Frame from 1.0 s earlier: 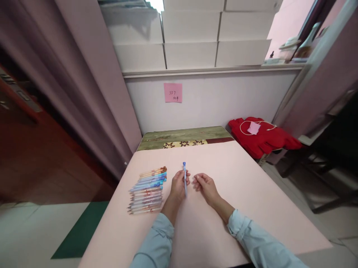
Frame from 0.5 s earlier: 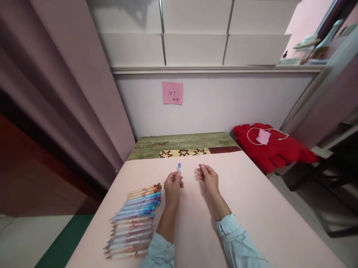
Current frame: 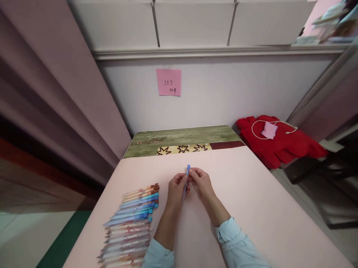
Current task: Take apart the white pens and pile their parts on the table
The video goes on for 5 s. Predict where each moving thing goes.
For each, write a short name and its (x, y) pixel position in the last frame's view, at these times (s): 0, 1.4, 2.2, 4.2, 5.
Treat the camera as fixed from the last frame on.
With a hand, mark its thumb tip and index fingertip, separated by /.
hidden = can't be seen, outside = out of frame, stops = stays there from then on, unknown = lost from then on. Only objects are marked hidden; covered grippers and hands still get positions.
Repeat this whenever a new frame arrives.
light blue pen: (186, 182) (189, 182) (188, 188) (187, 207) (195, 198)
small blue pen cap: (189, 167) (191, 167) (198, 164) (185, 176) (185, 176)
left hand: (189, 175)/(189, 178) (192, 175)/(192, 178) (193, 177)/(194, 179) (184, 197)/(186, 196) (181, 186)/(181, 184)
right hand: (190, 170)/(188, 173) (191, 169)/(191, 174) (198, 164)/(196, 168) (196, 198)/(193, 206) (198, 209)/(200, 217)

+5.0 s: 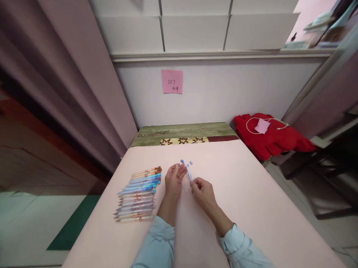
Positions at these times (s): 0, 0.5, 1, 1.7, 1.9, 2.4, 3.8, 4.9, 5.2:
light blue pen: (190, 175) (190, 172) (188, 171) (189, 171) (188, 173) (186, 175) (192, 172) (209, 175) (205, 177)
light blue pen barrel section: hidden hidden hidden hidden hidden hidden (170, 179) (187, 176) (183, 174)
left hand: (178, 165)/(179, 165) (183, 168)/(184, 162) (189, 169)/(192, 170) (187, 168)/(191, 168) (188, 169)/(188, 171) (183, 167)/(181, 170) (174, 182)/(171, 183) (188, 171)/(190, 175) (183, 171)/(184, 172)
right hand: (191, 183)/(193, 189) (192, 178)/(192, 185) (192, 177)/(190, 184) (191, 177)/(192, 182) (190, 179)/(192, 182) (189, 181)/(191, 183) (195, 176)/(196, 182) (201, 175)/(200, 176) (198, 176)/(197, 177)

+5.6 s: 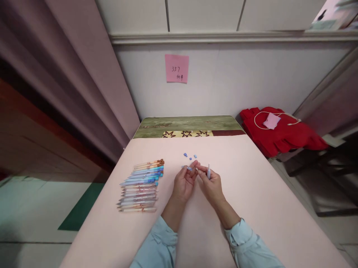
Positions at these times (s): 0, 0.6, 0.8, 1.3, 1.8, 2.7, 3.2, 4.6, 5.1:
light blue pen: (209, 173) (208, 176) (208, 175) (208, 175) (201, 174) (197, 174) (194, 172) (202, 169) (202, 181)
light blue pen barrel section: (187, 168) (190, 170) (191, 170) (191, 170) (186, 168) (183, 165) (182, 165) (180, 165) (187, 164)
left hand: (187, 166)/(190, 167) (189, 167)/(195, 164) (190, 167)/(193, 168) (191, 167)/(195, 167) (186, 167)/(189, 160) (187, 164)/(186, 167) (186, 164)/(185, 167) (180, 162)/(180, 165) (188, 164)/(188, 165)
right hand: (199, 171)/(197, 167) (197, 174)/(197, 174) (198, 174)/(198, 174) (197, 174)/(200, 174) (199, 175)/(199, 173) (197, 174)/(196, 174) (196, 174)/(195, 173) (204, 168)/(200, 175) (199, 168)/(199, 171)

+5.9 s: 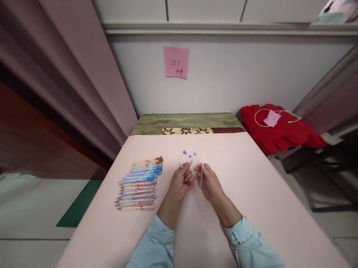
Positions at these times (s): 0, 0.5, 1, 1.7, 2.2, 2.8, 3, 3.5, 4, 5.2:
light blue pen: (201, 176) (207, 172) (201, 175) (203, 174) (197, 173) (195, 173) (194, 172) (190, 170) (198, 165) (200, 174)
light blue pen barrel section: (182, 165) (187, 168) (187, 171) (190, 171) (183, 166) (186, 164) (185, 163) (179, 162) (177, 162) (170, 162)
left hand: (191, 164)/(189, 168) (195, 166)/(193, 169) (186, 164)/(187, 166) (191, 166)/(191, 168) (183, 162)/(185, 164) (192, 163)/(190, 166) (191, 163)/(189, 165) (181, 160)/(181, 162) (183, 162)/(180, 162) (170, 158)/(173, 161)
right hand: (202, 165)/(200, 168) (195, 170)/(195, 171) (193, 177)/(197, 183) (194, 172)/(198, 176) (197, 174)/(196, 174) (197, 177)/(197, 168) (195, 176)/(197, 171) (197, 174)/(195, 179) (199, 168)/(198, 172) (200, 168)/(196, 173)

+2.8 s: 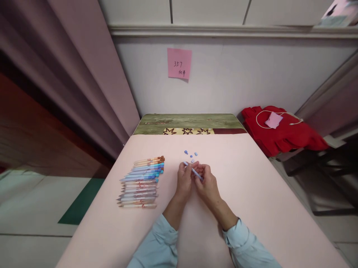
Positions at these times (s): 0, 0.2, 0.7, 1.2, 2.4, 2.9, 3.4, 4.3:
light blue pen: (196, 173) (195, 172) (190, 170) (199, 165) (201, 174) (194, 160) stops
light blue pen barrel section: (187, 164) (186, 163) (180, 161) (178, 161) (172, 162) (183, 154) stops
left hand: (193, 163)/(191, 165) (192, 163)/(190, 165) (182, 160)/(182, 162) (184, 162)/(181, 162) (172, 158)/(174, 161) (178, 150)/(180, 153) (187, 151)/(185, 152) (145, 162)/(146, 163)
right hand: (197, 177)/(197, 168) (196, 175)/(198, 171) (198, 174)/(196, 179) (200, 169)/(199, 172) (201, 168)/(197, 173) (202, 159)/(199, 161) (201, 156)/(200, 153) (209, 168)/(209, 167)

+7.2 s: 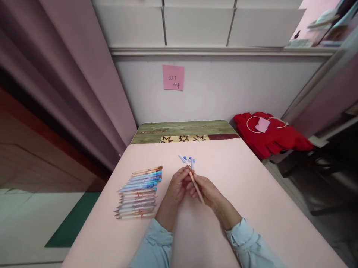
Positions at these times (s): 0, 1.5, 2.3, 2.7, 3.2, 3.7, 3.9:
cream pen with brown cap: (195, 183) (191, 180) (191, 183) (192, 183) (189, 176) stops
right hand: (193, 174)/(187, 181) (190, 175)/(188, 184) (189, 175)/(187, 183) (191, 175)/(186, 180) (191, 176)/(187, 182) (191, 177)/(187, 184) (187, 181)/(185, 184)

